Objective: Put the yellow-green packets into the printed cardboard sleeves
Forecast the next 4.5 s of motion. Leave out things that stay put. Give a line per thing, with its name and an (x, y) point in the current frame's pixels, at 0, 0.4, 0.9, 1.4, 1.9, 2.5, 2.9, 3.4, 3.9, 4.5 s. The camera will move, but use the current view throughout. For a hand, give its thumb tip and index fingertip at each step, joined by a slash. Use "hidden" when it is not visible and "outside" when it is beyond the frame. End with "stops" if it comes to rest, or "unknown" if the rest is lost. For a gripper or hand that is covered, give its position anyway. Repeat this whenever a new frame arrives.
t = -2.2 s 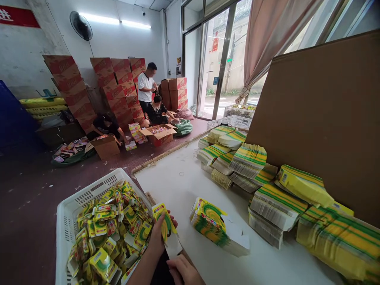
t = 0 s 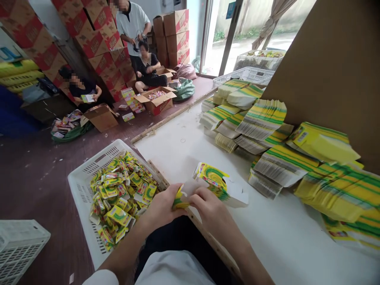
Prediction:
yellow-green printed cardboard sleeve: (185, 195) (192, 199) (195, 194) (191, 201) (185, 194) (186, 195) (145, 191) (149, 193) stops
yellow-green printed cardboard sleeve: (217, 179) (217, 179) (217, 179) (217, 179) (217, 179) (217, 179) (217, 179) (214, 175) (212, 173) (181, 196)
left hand: (188, 215)/(186, 186) (195, 216)/(190, 185) (201, 216)/(191, 180) (188, 212)/(191, 192) (185, 202)/(180, 185) (184, 203)/(182, 187) (147, 201)/(141, 184) (177, 206)/(176, 191) (194, 213)/(194, 197) (185, 195)/(192, 188)
right hand: (191, 199)/(189, 203) (200, 191)/(189, 189) (202, 186)/(190, 181) (191, 195)/(184, 181) (193, 197)/(190, 182) (190, 202)/(187, 190) (213, 186)/(218, 175) (222, 187)/(224, 178) (216, 184)/(227, 180) (188, 204)/(195, 199)

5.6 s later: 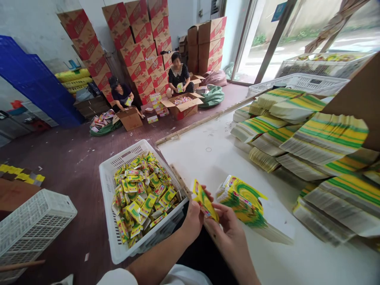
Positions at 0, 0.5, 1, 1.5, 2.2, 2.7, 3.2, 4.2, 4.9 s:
yellow-green printed cardboard sleeve: (205, 201) (210, 203) (211, 209) (212, 208) (224, 224) (213, 220) (211, 213) hidden hidden
small stack of flat printed sleeves: (251, 207) (251, 207) (251, 207) (251, 207) (251, 207) (251, 207) (251, 207) (251, 207) (227, 193)
left hand: (192, 197)/(204, 193) (206, 195)/(210, 193) (203, 195)/(205, 195) (208, 224)/(198, 181) (223, 242)/(223, 215) (219, 231)/(212, 204) (210, 227)/(208, 206) (185, 203)/(184, 191) (198, 213)/(201, 203)
right hand: (207, 217)/(210, 207) (213, 215)/(213, 209) (215, 213)/(213, 215) (229, 220)/(219, 216) (219, 218)/(218, 197) (215, 224)/(206, 206) (216, 223)/(208, 213) (257, 209)/(251, 201) (257, 211)/(254, 199)

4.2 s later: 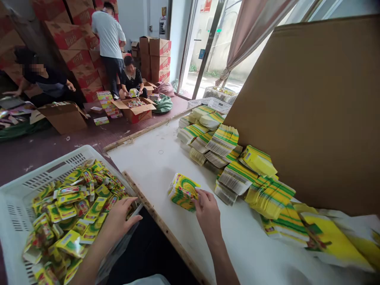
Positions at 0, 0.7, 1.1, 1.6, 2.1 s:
small stack of flat printed sleeves: (186, 193) (170, 190) (167, 189) (172, 193) (170, 198)
left hand: (139, 213)/(138, 200) (152, 218)/(155, 206) (171, 201)/(172, 183) (182, 203)/(184, 194) (178, 208)/(182, 199)
right hand: (196, 198)/(192, 192) (195, 199)/(194, 190) (193, 200)/(191, 193) (188, 202)/(184, 184) (187, 203)/(183, 186)

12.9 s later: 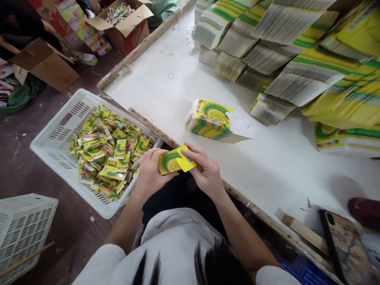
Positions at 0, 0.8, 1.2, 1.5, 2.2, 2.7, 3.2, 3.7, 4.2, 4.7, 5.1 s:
yellow-green printed cardboard sleeve: (176, 161) (128, 145) (130, 141) stops
yellow-green printed cardboard sleeve: (216, 115) (216, 115) (212, 112) (213, 112) (192, 129) (161, 160) (160, 159) (150, 156) (152, 159) (157, 158) (151, 157)
small stack of flat printed sleeves: (214, 123) (214, 123) (214, 123) (214, 123) (214, 123) (215, 120) (208, 132) stops
left hand: (178, 171)/(169, 153) (145, 156)/(114, 138) (171, 163)/(167, 148) (178, 167)/(177, 155) (188, 163)/(184, 140) (154, 150)/(161, 144) (153, 150)/(158, 142) (148, 153)/(148, 137) (150, 157)/(153, 139) (154, 158)/(161, 145) (136, 159)/(157, 151)
right hand: (184, 165)/(176, 152) (216, 131)/(223, 114) (221, 129)/(219, 117) (223, 128)/(223, 114) (203, 145)/(211, 133) (216, 119)/(212, 113) (211, 134)/(203, 126) (170, 168)/(164, 158) (167, 168)/(172, 157) (170, 169)/(175, 146) (162, 175)/(161, 161)

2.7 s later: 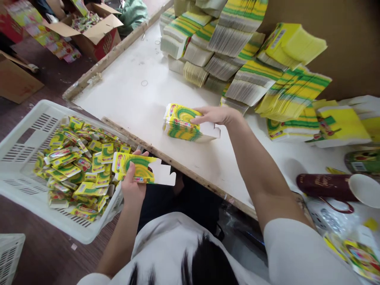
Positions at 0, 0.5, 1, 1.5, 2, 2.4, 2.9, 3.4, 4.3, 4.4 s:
yellow-green printed cardboard sleeve: (141, 169) (140, 169) (127, 167) (129, 170) (135, 168) (128, 168) (151, 175) (167, 179) (158, 178) (160, 177)
small stack of flat printed sleeves: (188, 124) (183, 136) (181, 137) stops
left hand: (132, 160)/(140, 152) (130, 160)/(137, 151) (124, 165)/(124, 148) (126, 169)/(129, 149) (130, 169)/(139, 154) (110, 173)/(134, 161) (92, 208)/(101, 155) (170, 189)/(162, 168) (163, 184)/(156, 168) (164, 182)/(159, 168)
right hand: (188, 124)/(185, 118) (186, 138)/(179, 130) (150, 176)/(142, 167) (146, 177)/(151, 165) (150, 177)/(152, 154) (142, 185)/(140, 171) (161, 178)/(150, 183) (157, 175)/(151, 159) (161, 189)/(152, 184) (160, 187)/(153, 181)

